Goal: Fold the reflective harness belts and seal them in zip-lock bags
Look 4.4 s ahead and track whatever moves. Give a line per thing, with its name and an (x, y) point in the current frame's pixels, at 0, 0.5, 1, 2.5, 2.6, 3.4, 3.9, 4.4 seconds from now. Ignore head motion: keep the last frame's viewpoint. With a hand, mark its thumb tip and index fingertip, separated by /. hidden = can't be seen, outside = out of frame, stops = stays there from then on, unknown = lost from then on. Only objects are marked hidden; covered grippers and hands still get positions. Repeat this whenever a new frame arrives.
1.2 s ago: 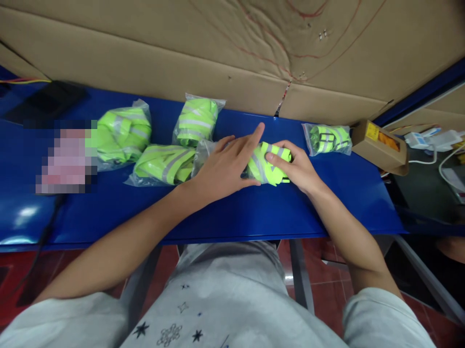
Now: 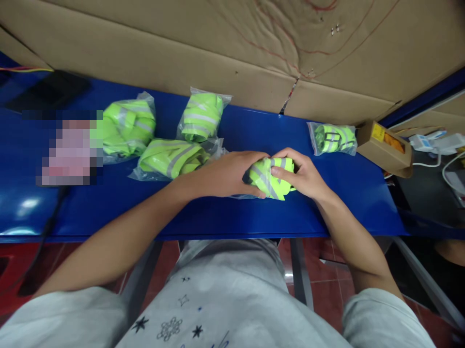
folded neon reflective harness belt: (270, 178) (268, 170) (222, 174) (247, 196) (248, 193) (246, 185) (243, 184) (246, 189)
clear zip-lock bag: (236, 184) (215, 161) (236, 175) (248, 189) (248, 185) (248, 176) (245, 176) (247, 180)
left hand: (263, 195)/(268, 157) (262, 184)/(269, 147) (267, 186)/(276, 162) (249, 160)/(249, 146) (248, 157)/(249, 143) (241, 139)/(247, 136) (237, 137)/(245, 134) (243, 143)/(252, 140)
right hand: (268, 173)/(273, 165) (269, 178)/(269, 148) (261, 190)/(251, 185) (277, 168)/(278, 162) (276, 166)/(275, 160) (277, 159)/(284, 164) (271, 157)/(278, 162) (272, 162)/(277, 166)

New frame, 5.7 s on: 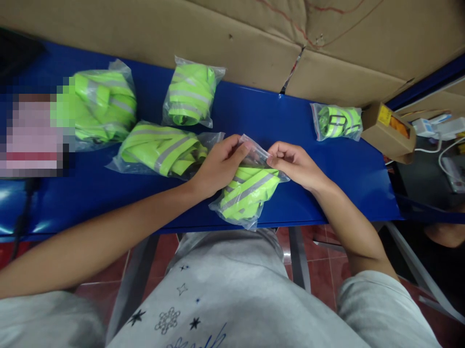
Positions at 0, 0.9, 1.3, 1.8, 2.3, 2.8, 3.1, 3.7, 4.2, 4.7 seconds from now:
folded neon reflective harness belt: (248, 193) (249, 201) (254, 193) (288, 111) stops
clear zip-lock bag: (248, 185) (249, 194) (256, 185) (291, 112) stops
bagged neon reflective belt: (163, 152) (163, 152) (163, 152) (163, 152) (163, 152) (151, 147) (204, 139) (227, 151) (232, 150) (230, 147)
bulky bagged neon reflective belt: (100, 106) (100, 106) (100, 106) (100, 106) (100, 106) (100, 106) (100, 106) (100, 106) (125, 97) (138, 69)
left hand: (251, 143)/(252, 155) (255, 148)/(246, 166) (259, 147)/(262, 147) (264, 177)/(273, 155) (260, 179)/(265, 178) (215, 169)/(220, 140) (232, 156)/(244, 125) (247, 164)/(250, 133) (174, 104)/(153, 73) (241, 155)/(230, 156)
right hand: (262, 163)/(269, 164) (258, 160)/(267, 168) (273, 149)/(278, 158) (288, 130)/(289, 127) (297, 123)/(300, 153) (269, 152)/(272, 165) (252, 147)/(248, 155) (255, 146)/(259, 149) (257, 140)/(258, 139) (255, 148)/(254, 152)

